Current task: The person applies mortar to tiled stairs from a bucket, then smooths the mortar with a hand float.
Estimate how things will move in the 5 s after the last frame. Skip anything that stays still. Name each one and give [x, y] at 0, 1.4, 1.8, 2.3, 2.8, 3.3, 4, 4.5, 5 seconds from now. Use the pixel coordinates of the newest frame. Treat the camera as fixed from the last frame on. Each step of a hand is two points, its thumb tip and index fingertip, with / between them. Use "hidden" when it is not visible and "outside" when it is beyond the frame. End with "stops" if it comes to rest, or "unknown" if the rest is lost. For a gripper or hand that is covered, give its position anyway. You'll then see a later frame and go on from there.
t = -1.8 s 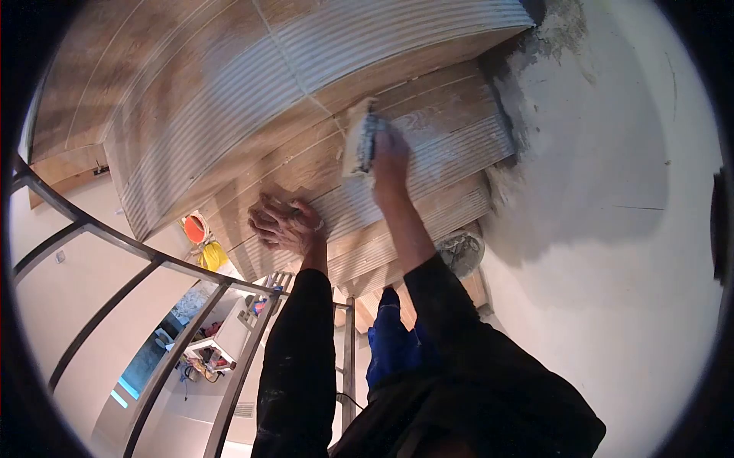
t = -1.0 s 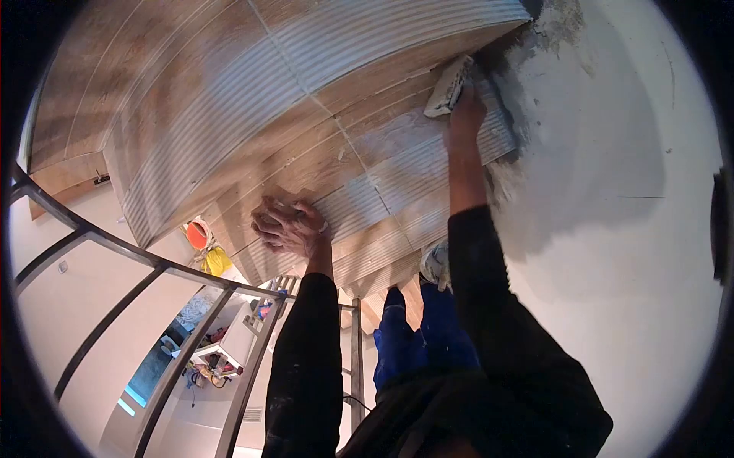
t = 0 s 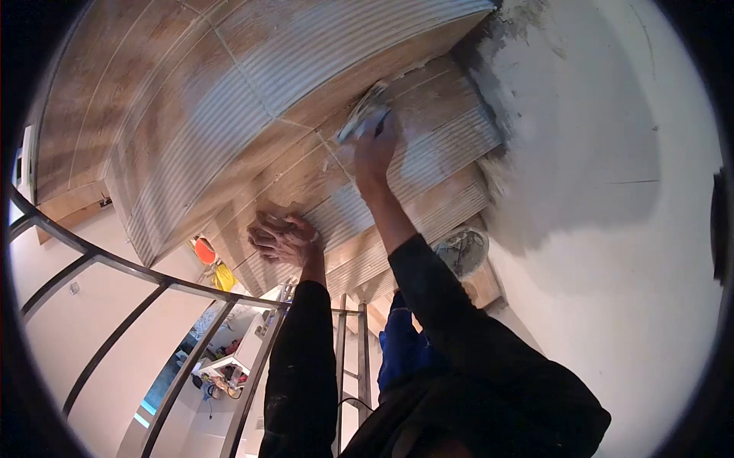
mortar-covered hand float: [364, 113] [435, 88] [415, 87] [432, 92] [423, 100] [333, 144] [467, 267] [439, 251] [444, 250]
right hand: [386, 114]/[397, 104] [450, 87]/[455, 81] [425, 85]/[426, 80] [439, 93]/[435, 88] [433, 98]/[436, 91] [350, 136]/[357, 125] [471, 262]/[467, 256] [443, 241]/[442, 239] [451, 246]/[446, 244]

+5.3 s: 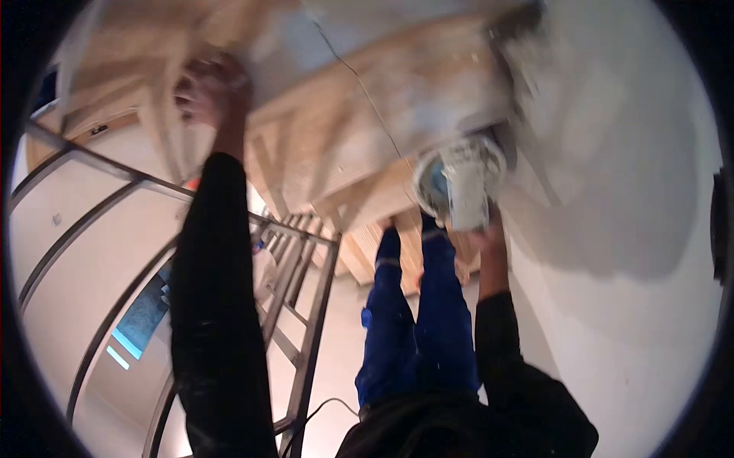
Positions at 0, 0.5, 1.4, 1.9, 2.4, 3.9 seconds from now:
mortar-covered hand float: [467, 192] outside outside outside outside outside
right hand: [485, 194]/[470, 183] outside outside outside outside outside

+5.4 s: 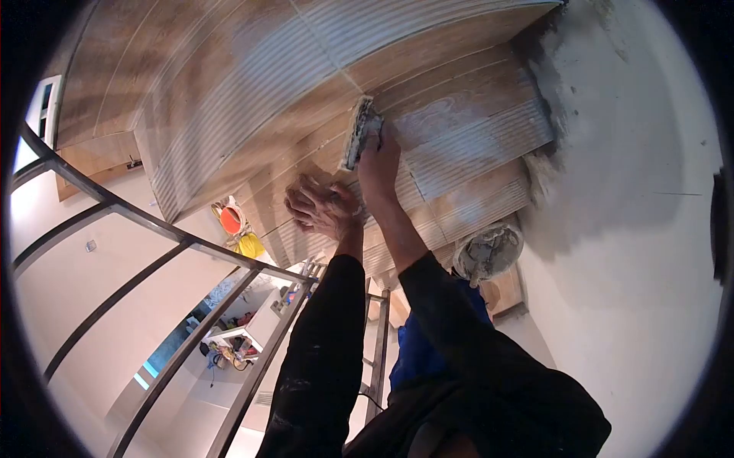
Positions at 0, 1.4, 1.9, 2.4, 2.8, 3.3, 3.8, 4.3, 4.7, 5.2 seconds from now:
mortar-covered hand float: [360, 133] [376, 142] [318, 144] [396, 109] [385, 117] [402, 122] [367, 139] [383, 120] [403, 137] [381, 121]
right hand: [378, 127]/[379, 121] [385, 143]/[391, 130] [329, 148]/[338, 128] [406, 105]/[406, 98] [391, 118]/[396, 110] [417, 119]/[416, 110] [382, 133]/[392, 121] [383, 132]/[393, 110] [400, 140]/[410, 121] [382, 123]/[394, 107]

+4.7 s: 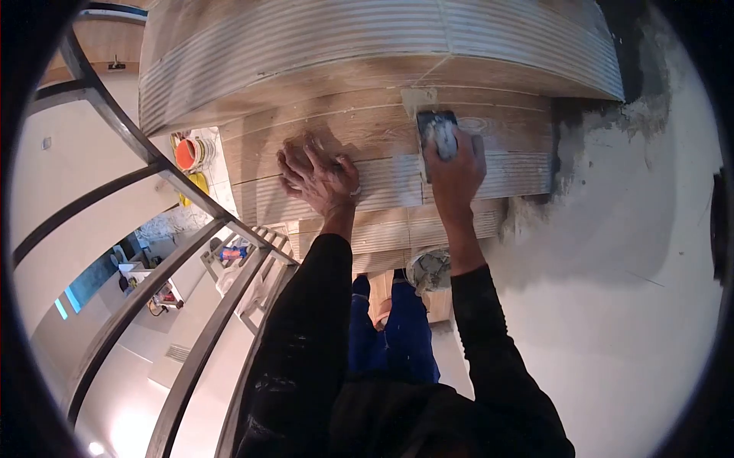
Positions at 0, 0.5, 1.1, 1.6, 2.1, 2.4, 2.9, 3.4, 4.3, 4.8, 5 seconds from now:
mortar-covered hand float: [439, 140] [424, 115] [403, 110] [443, 110] [481, 128] [393, 129] [452, 284] [422, 256] [431, 273] [433, 269] [429, 266]
right hand: [434, 141]/[453, 128] [424, 116]/[444, 108] [417, 110]/[413, 111] [454, 116]/[450, 111] [494, 125]/[483, 119] [420, 122]/[415, 116] [457, 284]/[457, 274] [429, 247]/[426, 246] [442, 271]/[436, 266] [444, 264]/[442, 264] [438, 258]/[437, 259]

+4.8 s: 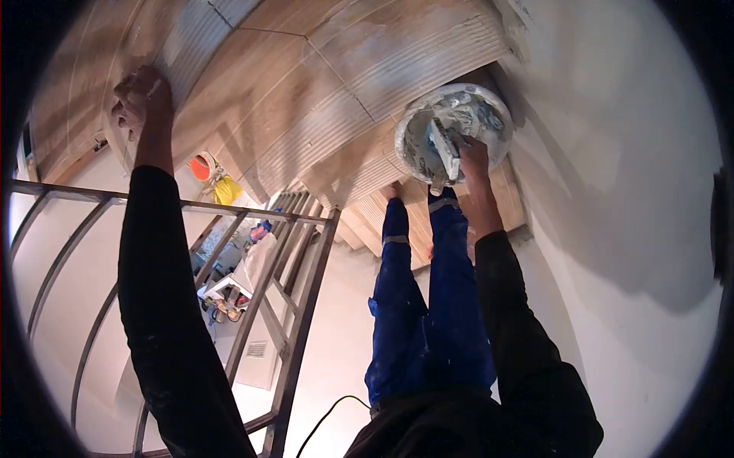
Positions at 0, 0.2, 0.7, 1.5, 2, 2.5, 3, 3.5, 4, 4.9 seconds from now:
mortar-covered hand float: [445, 149] [438, 147] [432, 140] [351, 81] [292, 64] [340, 32] [302, 52] [339, 29] [276, 80] [334, 22]
right hand: [457, 135]/[457, 138] [444, 131]/[446, 134] [434, 129]/[440, 128] [365, 83]/[365, 74] [305, 57]/[306, 50] [355, 26]/[362, 18] [321, 46]/[335, 37] [354, 26]/[362, 19] [293, 76]/[310, 64] [342, 29]/[358, 25]

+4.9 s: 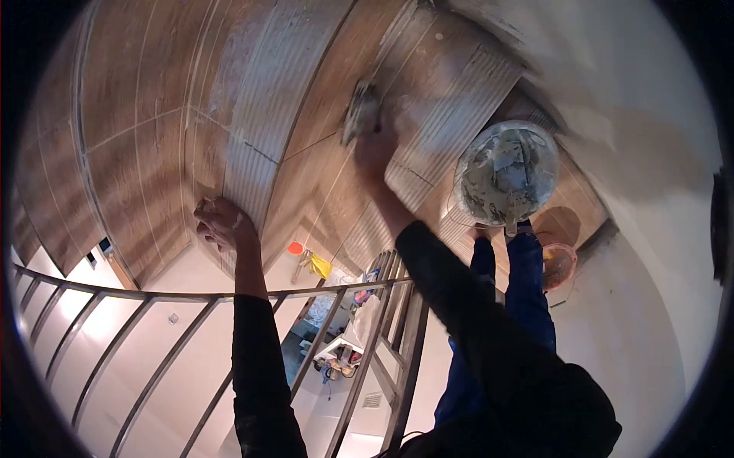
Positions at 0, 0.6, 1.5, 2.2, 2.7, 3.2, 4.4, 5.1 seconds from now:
mortar-covered hand float: [360, 112] [414, 45] [347, 167] [336, 201] [502, 184] [489, 179] [372, 136] [345, 134]
right hand: [369, 118]/[382, 106] [427, 39]/[430, 28] [360, 158]/[368, 139] [351, 190]/[351, 175] [508, 177]/[506, 174] [498, 162]/[493, 162] [373, 139]/[374, 132] [352, 141]/[358, 130]

